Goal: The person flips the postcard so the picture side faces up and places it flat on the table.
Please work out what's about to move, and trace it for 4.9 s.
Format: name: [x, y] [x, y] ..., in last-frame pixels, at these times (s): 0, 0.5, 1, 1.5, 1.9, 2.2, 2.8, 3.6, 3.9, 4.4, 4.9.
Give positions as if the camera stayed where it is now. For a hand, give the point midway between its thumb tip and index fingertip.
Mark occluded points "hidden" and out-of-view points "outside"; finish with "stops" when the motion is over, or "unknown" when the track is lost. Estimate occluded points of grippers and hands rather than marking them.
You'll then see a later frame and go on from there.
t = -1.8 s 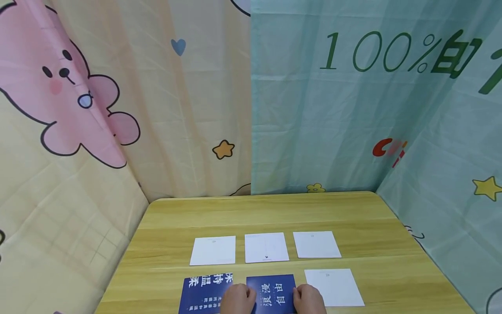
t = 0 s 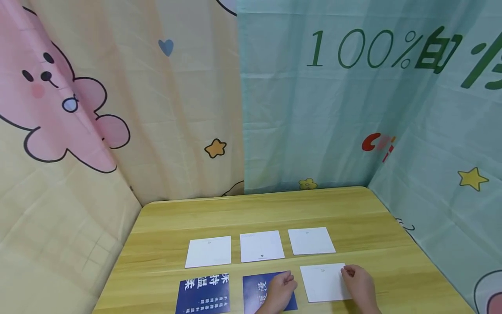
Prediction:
left hand: [293, 279] [297, 280] [299, 288] [303, 288] [303, 288] [303, 288] [303, 287] [303, 281] stops

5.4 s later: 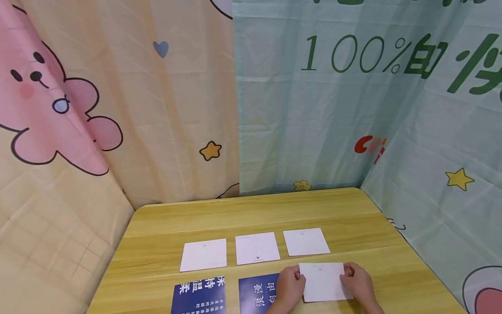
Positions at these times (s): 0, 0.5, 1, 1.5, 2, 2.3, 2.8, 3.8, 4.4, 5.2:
postcard with white back and blue front with crescent moon: [325, 282] [324, 281] [323, 279] [322, 276] [324, 276] [324, 279] [326, 281] [331, 290] [328, 289] [326, 286]
left hand: [299, 280] [299, 279] [297, 278] [300, 268] [300, 269] [299, 272] [301, 273] [308, 291] [307, 294] [303, 297]
right hand: [343, 276] [343, 275] [343, 272] [344, 263] [349, 263] [351, 265] [356, 271] [356, 286] [353, 288] [349, 288]

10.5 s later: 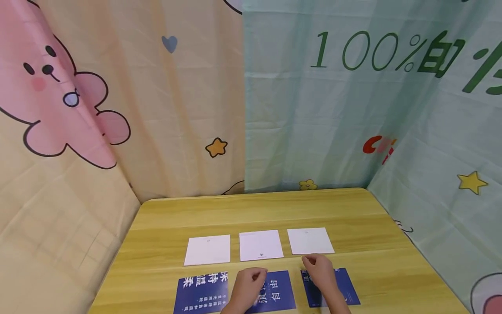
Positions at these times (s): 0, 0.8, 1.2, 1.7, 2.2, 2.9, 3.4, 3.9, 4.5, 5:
left hand: [266, 275] [201, 255] [183, 254] [179, 257] [179, 257] [179, 256] [178, 256] [181, 256] [180, 256] [179, 250]
right hand: [303, 260] [260, 249] [244, 249] [236, 251] [234, 252] [229, 253] [226, 255] [229, 255] [225, 256] [224, 255]

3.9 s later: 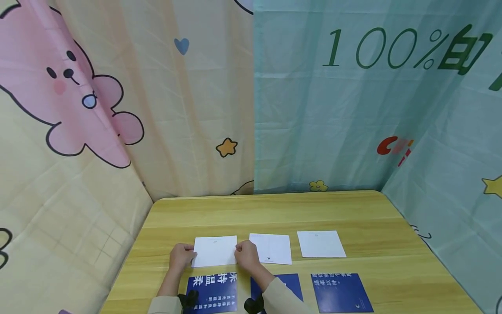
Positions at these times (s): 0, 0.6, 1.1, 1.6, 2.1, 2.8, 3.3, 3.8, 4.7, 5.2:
left hand: [191, 254] [190, 254] [189, 249] [188, 246] [187, 244] [184, 244] [185, 246] [184, 252] [188, 260] [190, 258]
right hand: [238, 256] [234, 256] [233, 255] [232, 253] [230, 245] [234, 238] [235, 242] [235, 246] stops

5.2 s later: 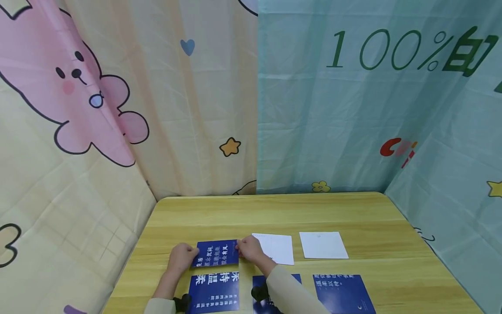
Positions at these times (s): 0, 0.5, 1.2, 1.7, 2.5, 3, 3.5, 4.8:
left hand: [193, 257] [193, 257] [193, 255] [193, 256] [194, 255] [193, 255] [191, 256] [215, 244]
right hand: [235, 248] [234, 251] [232, 250] [233, 251] [234, 251] [234, 252] [234, 251] [253, 247]

